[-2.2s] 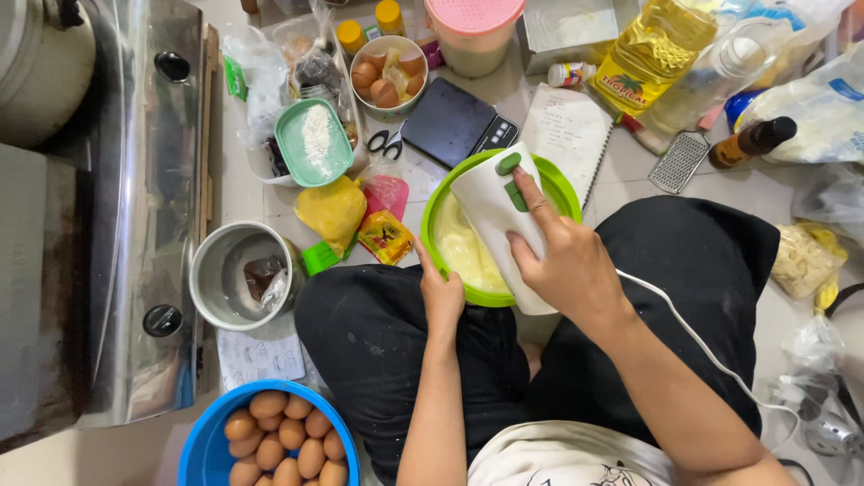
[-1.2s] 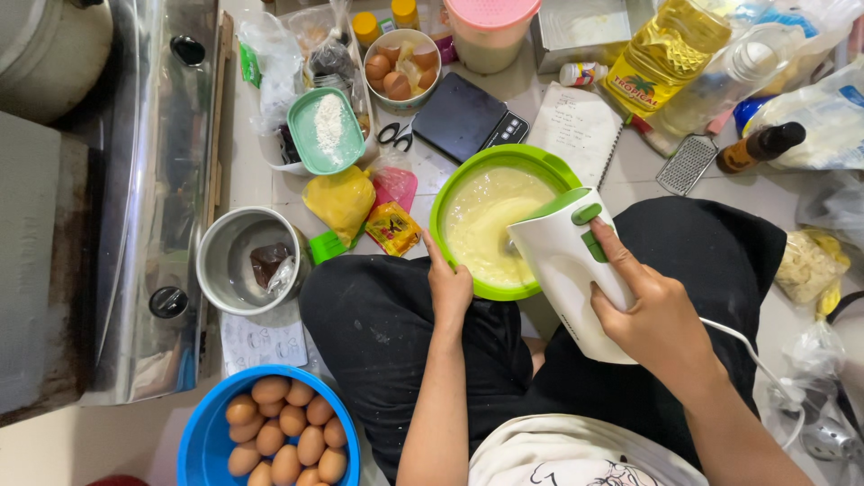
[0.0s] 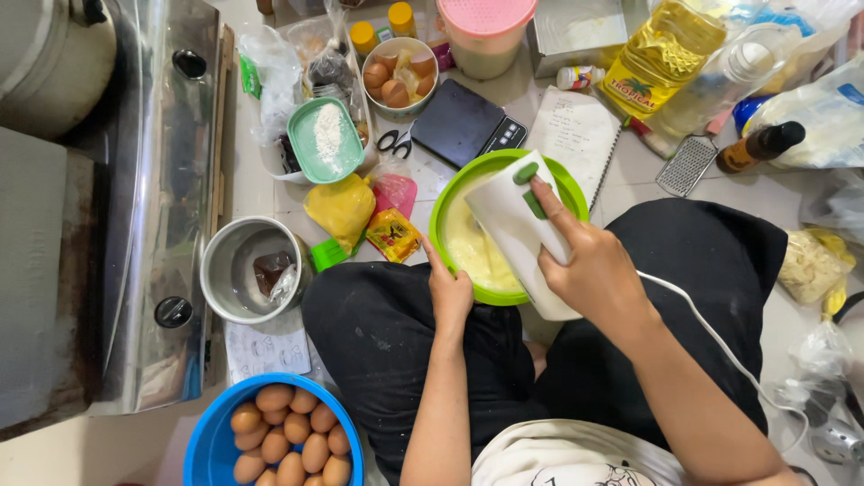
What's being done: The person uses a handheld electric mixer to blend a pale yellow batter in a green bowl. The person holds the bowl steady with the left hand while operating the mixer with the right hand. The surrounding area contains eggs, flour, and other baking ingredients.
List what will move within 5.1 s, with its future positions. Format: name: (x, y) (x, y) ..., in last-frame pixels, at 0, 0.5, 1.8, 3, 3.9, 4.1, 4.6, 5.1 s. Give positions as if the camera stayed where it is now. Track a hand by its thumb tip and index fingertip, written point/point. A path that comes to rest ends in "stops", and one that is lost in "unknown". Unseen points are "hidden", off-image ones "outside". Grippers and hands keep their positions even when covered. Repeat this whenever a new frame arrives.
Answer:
white and green electric hand mixer: (527, 229) (569, 280) (573, 286) (548, 253) (518, 262) (545, 217) (514, 249) (555, 293)
right hand: (546, 252)/(535, 182) (593, 306)/(586, 239) (598, 315)/(589, 248) (567, 280)/(562, 215) (537, 287)/(524, 230) (565, 240)/(559, 171) (533, 275)/(520, 214) (574, 326)/(557, 262)

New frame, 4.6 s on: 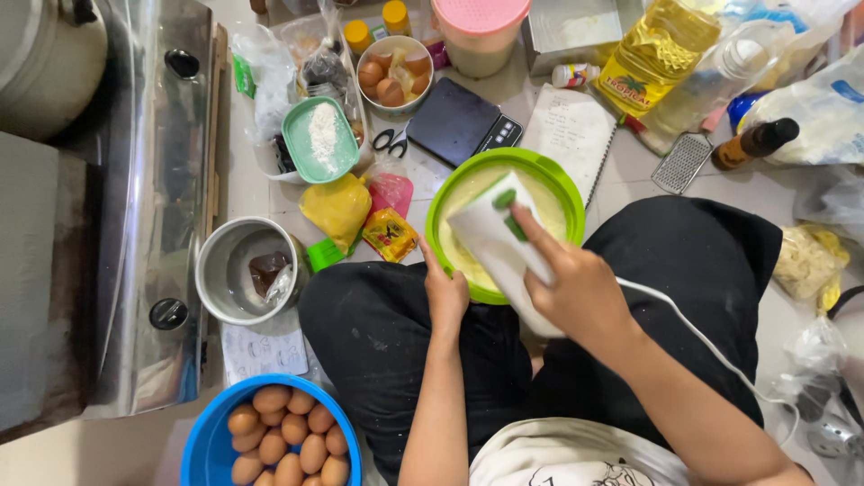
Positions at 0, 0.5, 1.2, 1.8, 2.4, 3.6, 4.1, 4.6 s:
white and green electric hand mixer: (510, 248) (552, 292) (537, 294) (571, 278) (545, 224) (524, 273) (553, 265) (523, 229)
right hand: (530, 274)/(516, 212) (571, 325)/(553, 260) (562, 330)/(545, 264) (598, 304)/(592, 232) (570, 242)/(565, 173) (550, 297)/(535, 235) (579, 289)/(569, 222) (545, 251)/(532, 183)

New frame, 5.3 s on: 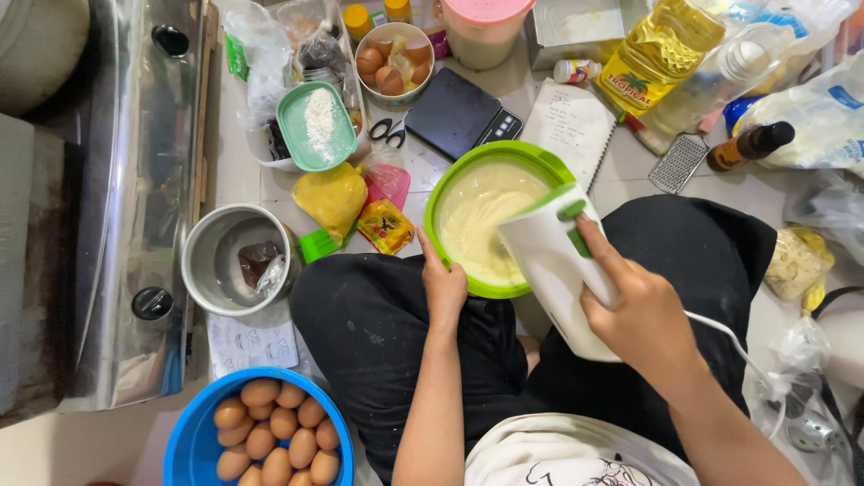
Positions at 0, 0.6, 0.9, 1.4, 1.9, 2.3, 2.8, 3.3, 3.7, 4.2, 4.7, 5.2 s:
white and green electric hand mixer: (564, 267) (555, 254) (561, 261) (523, 216) (528, 221) (537, 233) (552, 243) (553, 243) (553, 241) (553, 241) (563, 246) (543, 273)
left hand: (449, 272)/(415, 226) (450, 271)/(417, 227) (450, 271)/(418, 226) (450, 271)/(418, 226) (450, 271)/(418, 226) (450, 271)/(418, 226) (450, 272)/(418, 226) (450, 272)/(419, 226) (451, 272)/(418, 227) (451, 272)/(419, 227) (465, 277)/(429, 249) (441, 261)/(418, 232)
right hand: (594, 295)/(583, 221) (586, 279)/(576, 204) (592, 282)/(581, 210) (551, 238)/(539, 162) (556, 244)/(543, 169) (567, 255)/(555, 182) (582, 266)/(568, 191) (581, 267)/(572, 192) (581, 265)/(571, 189) (581, 265)/(573, 191) (593, 268)/(583, 193) (573, 303)/(555, 231)

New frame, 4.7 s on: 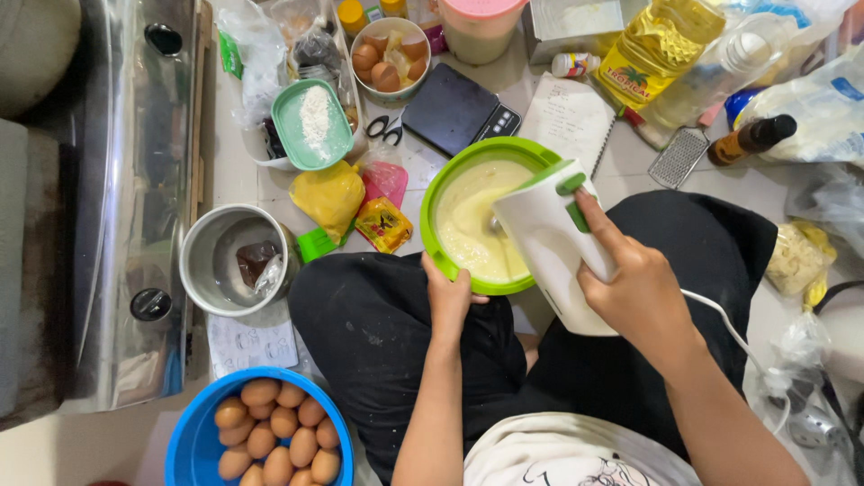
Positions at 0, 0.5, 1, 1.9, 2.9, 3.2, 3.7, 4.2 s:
white and green electric hand mixer: (560, 244) (540, 272) (505, 234) (508, 223) (597, 279) (597, 292) (530, 254) (538, 208)
green mixing bowl of batter: (499, 216) (499, 213) (499, 214) (499, 214) (517, 231) (517, 230) (520, 222) (518, 222)
left hand: (463, 275)/(427, 247) (438, 259)/(415, 230) (441, 265)/(412, 229) (442, 266)/(412, 230) (449, 258)/(442, 241) (466, 278)/(435, 233) (456, 252)/(445, 231) (463, 270)/(438, 235)
right hand: (591, 266)/(580, 191) (570, 302)/(551, 230) (532, 260)/(508, 186) (537, 248)/(516, 174) (631, 312)/(627, 230) (633, 322)/(627, 247) (564, 281)/(540, 213) (568, 227)/(554, 151)

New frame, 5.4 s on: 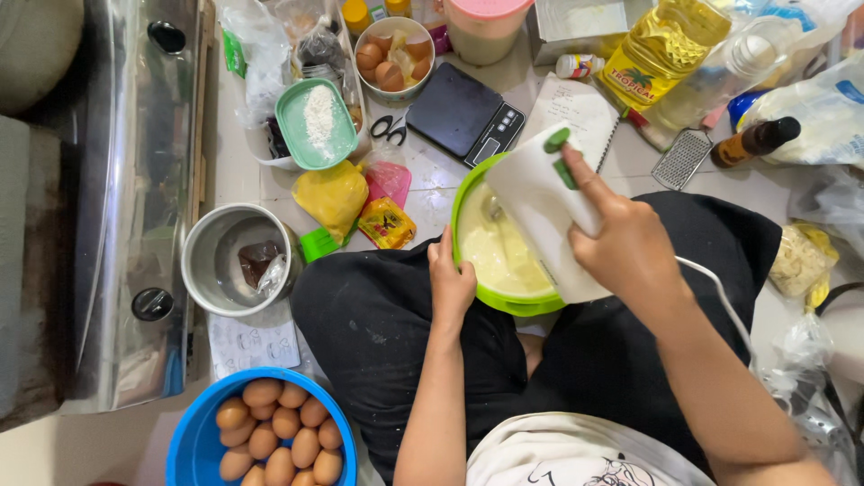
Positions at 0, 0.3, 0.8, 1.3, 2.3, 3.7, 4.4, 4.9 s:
white and green electric hand mixer: (548, 208) (612, 247) (623, 266) (542, 236) (551, 204) (536, 216) (529, 222) (565, 281)
green mixing bowl of batter: (531, 234) (538, 232) (527, 221) (522, 220) stops
left hand: (460, 269)/(448, 227) (463, 248)/(450, 221) (457, 252)/(427, 222) (467, 263)/(434, 226) (466, 263)/(444, 234) (469, 263)/(431, 226) stops
right hand: (579, 230)/(566, 151) (647, 271)/(648, 185) (652, 290)/(661, 208) (565, 257)/(551, 188) (581, 223)/(566, 142) (566, 235)/(553, 168) (562, 249)/(544, 178) (596, 312)/(578, 240)

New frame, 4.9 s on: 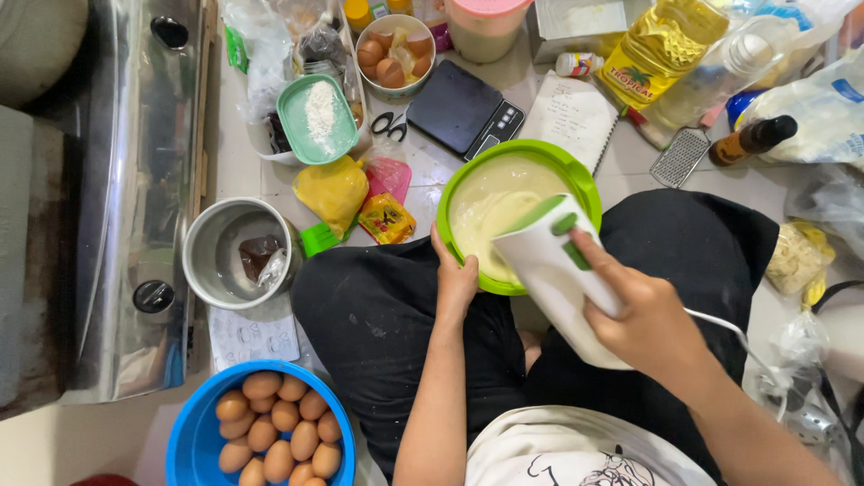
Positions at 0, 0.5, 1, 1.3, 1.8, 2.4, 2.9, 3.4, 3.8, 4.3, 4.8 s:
white and green electric hand mixer: (564, 275) (583, 218) (544, 267) (567, 227) (599, 237) (548, 274) (546, 206) (591, 254) (602, 276) (543, 215) (569, 281)
left hand: (468, 262)/(433, 223) (466, 263)/(439, 238) (484, 278)/(445, 245) (458, 258)/(437, 213) (463, 256)/(438, 230) (464, 260)/(437, 222) (473, 258)/(439, 215) (464, 258)/(440, 219) stops
right hand: (594, 306)/(577, 234) (611, 241)/(612, 163) (566, 299)/(556, 224) (590, 251)/(593, 170) (627, 262)/(630, 182) (571, 303)/(554, 234) (573, 227)/(566, 146) (624, 282)/(614, 202) (636, 308)/(631, 227) (576, 238)/(565, 165) (598, 311)/(581, 239)

